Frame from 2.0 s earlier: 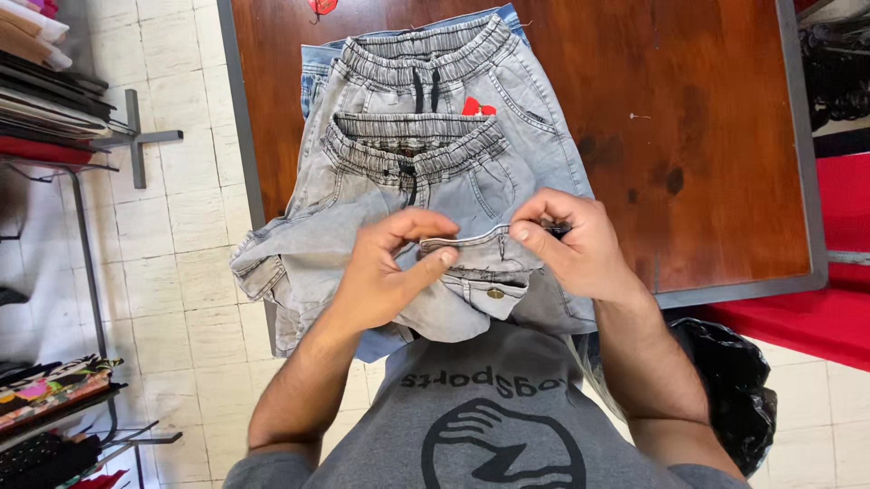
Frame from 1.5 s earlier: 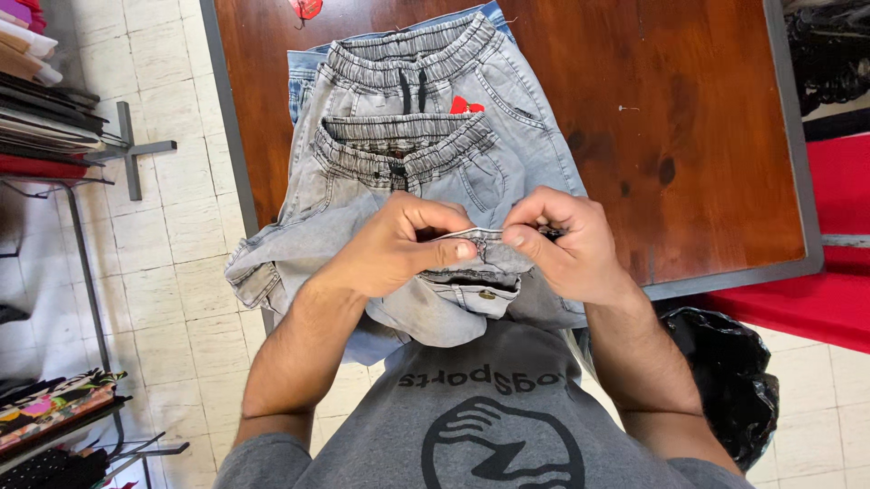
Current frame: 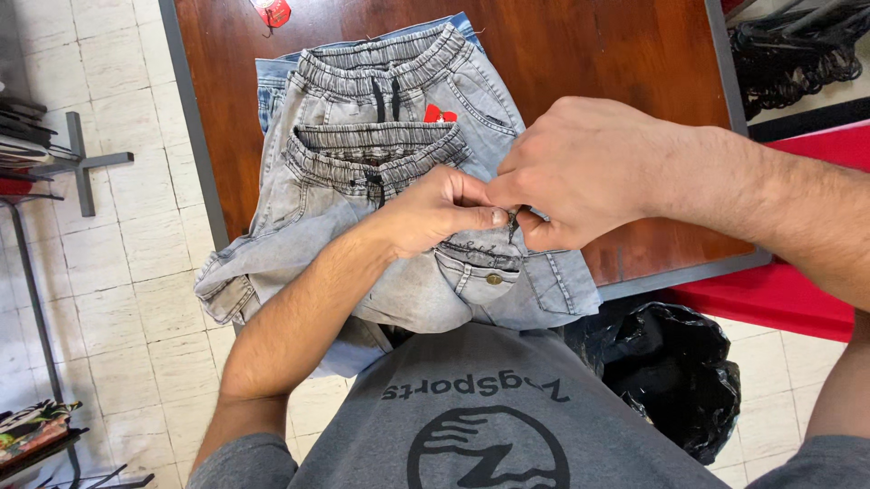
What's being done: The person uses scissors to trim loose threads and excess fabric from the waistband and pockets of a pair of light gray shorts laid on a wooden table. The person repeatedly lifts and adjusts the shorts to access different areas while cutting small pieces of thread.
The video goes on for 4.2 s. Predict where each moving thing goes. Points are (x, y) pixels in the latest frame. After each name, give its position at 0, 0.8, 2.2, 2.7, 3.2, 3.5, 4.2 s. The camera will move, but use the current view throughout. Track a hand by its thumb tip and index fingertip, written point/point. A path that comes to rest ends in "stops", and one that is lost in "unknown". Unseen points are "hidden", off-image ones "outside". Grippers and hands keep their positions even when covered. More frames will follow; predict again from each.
blue-handled thread snips: (515, 221) (525, 239) (517, 239) (545, 244) (578, 254) (556, 212) (525, 227)
left hand: (505, 222)/(518, 218) (510, 244)/(519, 241) (480, 200)/(483, 192) (477, 203)/(477, 195) (458, 191)/(456, 183) (470, 201)/(468, 191) (478, 212)/(480, 200)
right hand: (526, 219)/(530, 201) (531, 251)/(537, 232) (493, 229)/(501, 230) (504, 241)/(507, 223) (549, 271)/(546, 281) (549, 220)/(544, 191) (519, 232)/(517, 212)

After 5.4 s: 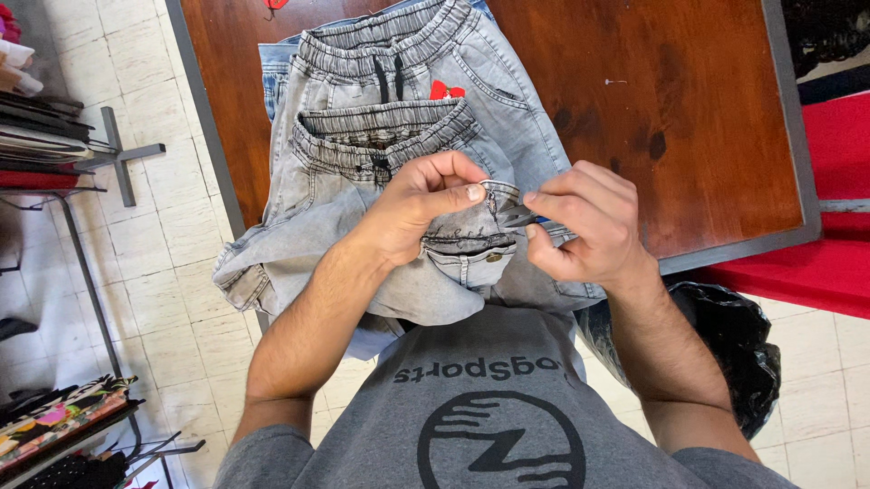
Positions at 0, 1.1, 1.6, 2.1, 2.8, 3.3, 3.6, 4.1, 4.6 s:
blue-handled thread snips: (530, 215) (550, 212) (548, 188) (544, 190) (536, 223) (513, 229) (502, 233) stops
left hand: (487, 197)/(487, 182) (486, 194)/(487, 177) (486, 206)/(486, 171) (482, 211)/(483, 222) (475, 210)/(465, 221) (473, 221)/(474, 223) (474, 230)/(476, 231) stops
right hand: (525, 218)/(524, 203) (532, 221)/(536, 194) (505, 199)/(509, 194) (500, 198)/(505, 186) (497, 211)/(499, 201) (506, 233)/(502, 202) (488, 238)/(494, 212) (492, 231)/(493, 215) (486, 238)/(493, 218)

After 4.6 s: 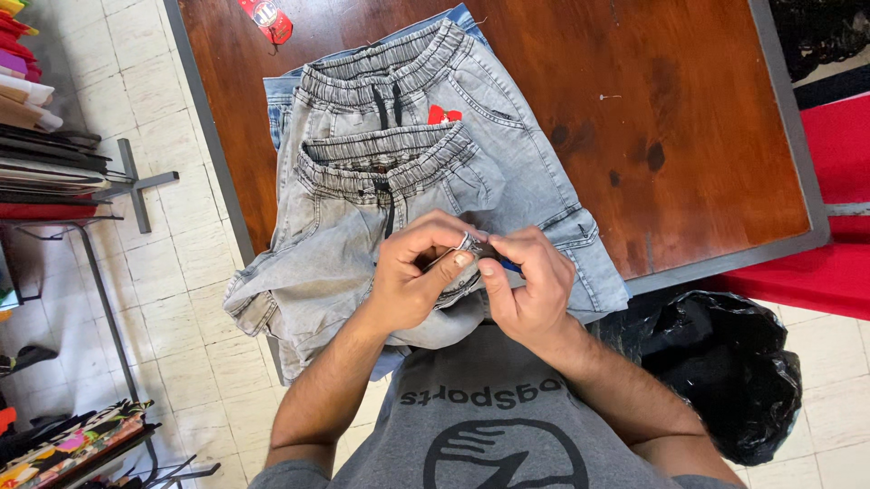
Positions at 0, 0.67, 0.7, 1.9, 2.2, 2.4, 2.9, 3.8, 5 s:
small light gray cargo shorts: (372, 244) (370, 245) (370, 245) (357, 273) (377, 268) (376, 262) (324, 301) (348, 255) (328, 262)
blue-handled thread snips: (499, 255) (512, 257) (512, 257) (549, 284) (493, 250) (524, 228) (314, 353) (392, 264) (379, 246)
left hand: (470, 252)/(472, 256) (473, 255)/(470, 260) (473, 255)/(469, 260) (464, 273)/(461, 227) (276, 301)/(270, 294) (260, 335)/(227, 307) (268, 335)/(274, 325) (315, 266)/(316, 279) (358, 255)/(348, 282)
right hand: (482, 259)/(489, 239) (502, 256)/(500, 236) (507, 255)/(502, 234) (501, 269)/(537, 272) (464, 236)/(488, 247) (502, 205)/(519, 244) (282, 343)/(314, 353) (335, 283)/(385, 290) (383, 255)/(378, 243)

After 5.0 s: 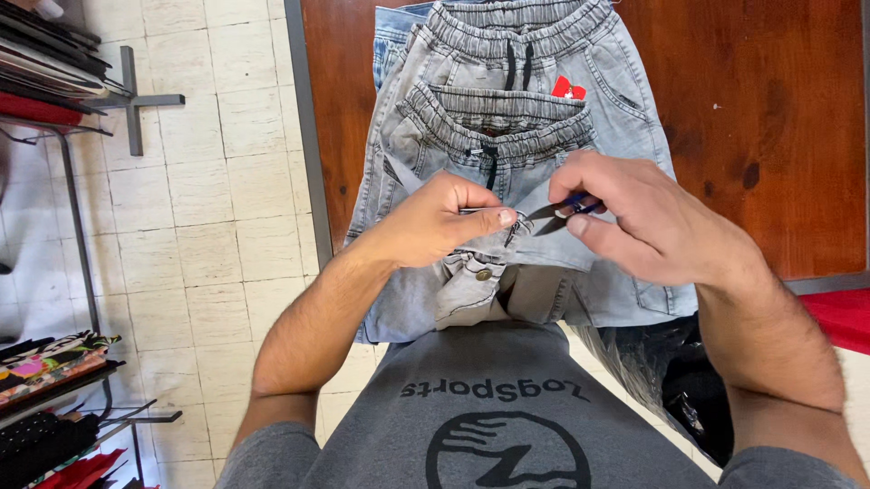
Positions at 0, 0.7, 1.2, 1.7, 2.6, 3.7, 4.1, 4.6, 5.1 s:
blue-handled thread snips: (567, 209) (540, 230) (540, 235) (540, 239) (547, 243) (547, 241) (548, 243) (544, 244) (554, 237)
left hand: (516, 216)/(490, 242) (529, 219)/(474, 228) (532, 222)/(477, 231) (533, 225)/(477, 233) (527, 224)/(476, 232) (526, 213)/(478, 230) (526, 219)/(480, 235) (523, 220)/(477, 234) (503, 255)/(508, 240)
right hand: (573, 219)/(563, 206) (550, 228)/(574, 217) (550, 231)/(578, 220) (549, 235)/(565, 224) (543, 259)/(553, 234) (540, 254)/(555, 227) (540, 257)/(553, 234) (538, 257)/(550, 235) (509, 264)/(522, 251)

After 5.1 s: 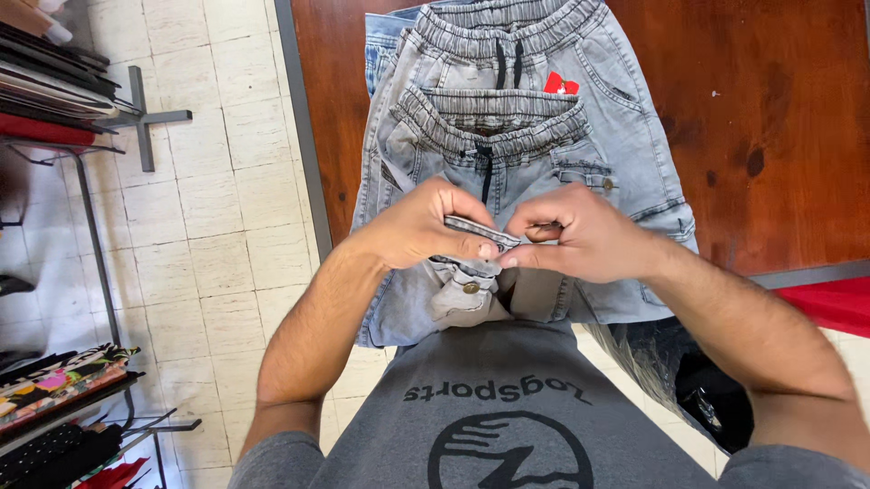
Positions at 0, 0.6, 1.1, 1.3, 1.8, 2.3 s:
blue-handled thread snips: (546, 234) (680, 122) (709, 121) stops
left hand: (496, 253)/(501, 239) (390, 305)/(358, 310) (273, 249)/(281, 270) (305, 283)/(312, 304) (440, 304)/(422, 287) (487, 364)/(463, 323)
right hand: (502, 262)/(515, 249) (649, 120)/(662, 107) (677, 161)/(699, 149) (602, 245)/(604, 241) (544, 286)/(585, 262) (590, 295)/(585, 260)

